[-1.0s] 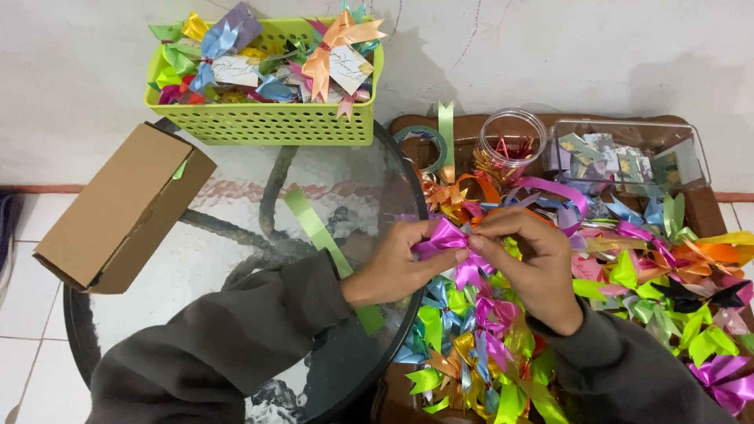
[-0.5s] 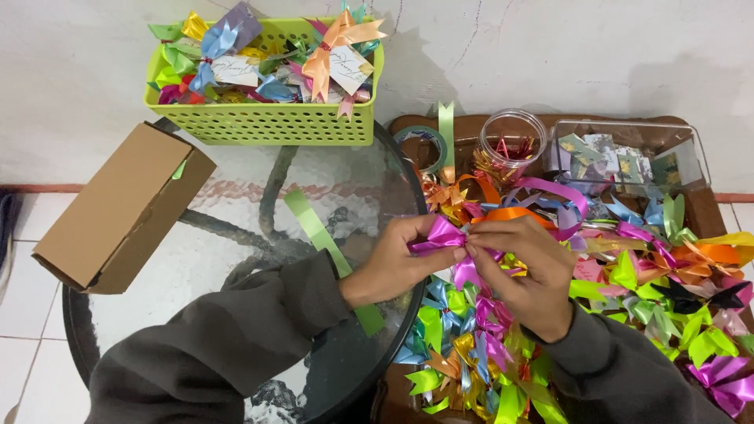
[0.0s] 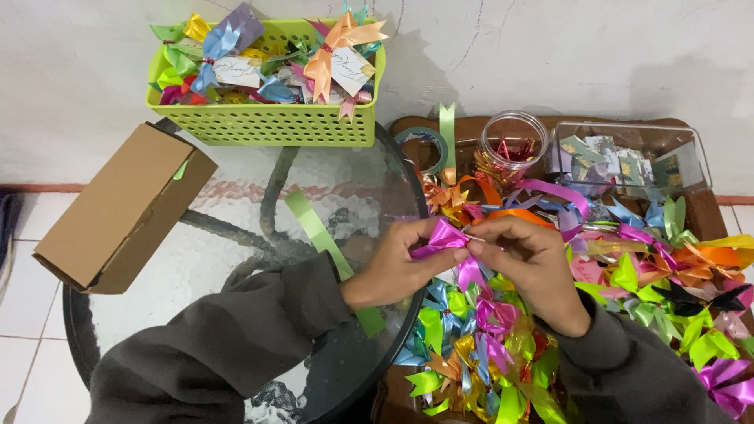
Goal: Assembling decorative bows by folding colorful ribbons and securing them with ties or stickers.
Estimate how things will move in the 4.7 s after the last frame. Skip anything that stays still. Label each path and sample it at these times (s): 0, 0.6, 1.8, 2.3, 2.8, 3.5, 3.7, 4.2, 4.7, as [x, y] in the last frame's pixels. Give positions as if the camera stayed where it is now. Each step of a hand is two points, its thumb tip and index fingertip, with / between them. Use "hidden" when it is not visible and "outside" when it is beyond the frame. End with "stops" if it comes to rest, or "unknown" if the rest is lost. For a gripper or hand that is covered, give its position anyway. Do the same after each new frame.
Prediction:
left hand: [469, 252]/[455, 262] [464, 245]/[450, 261] [472, 261]/[461, 268] [469, 244]/[456, 252] [464, 243]/[464, 233] [459, 243]/[465, 243] [457, 245]/[464, 243] [458, 242]/[460, 245] [461, 245]/[470, 248]
right hand: [467, 249]/[466, 232] [471, 244]/[466, 245] [466, 254]/[467, 250] [474, 253]/[474, 224] [469, 252]/[465, 211] [476, 268]/[472, 226] [472, 265]/[468, 225] [474, 246]/[471, 235] [470, 241]/[467, 233]

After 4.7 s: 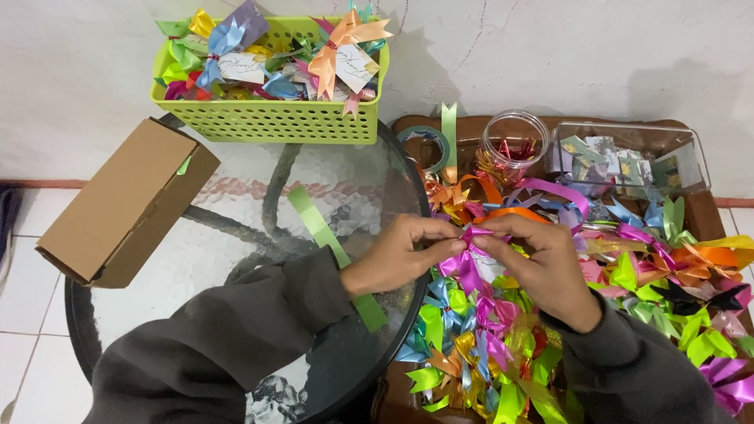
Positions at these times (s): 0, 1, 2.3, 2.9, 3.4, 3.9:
magenta ribbon bow with white tag: [469, 251] [469, 249] [468, 236] [468, 229] [467, 184] [381, 59]
left hand: [464, 243]/[473, 247] [464, 248]/[467, 259] [456, 227]/[460, 237] [457, 220]/[463, 219] [455, 220]/[462, 217] [470, 241]/[470, 224]
right hand: [472, 239]/[470, 231] [475, 245]/[478, 230] [469, 252]/[470, 219] [492, 243]/[487, 213] [498, 199]/[494, 170] [410, 82]/[414, 50]

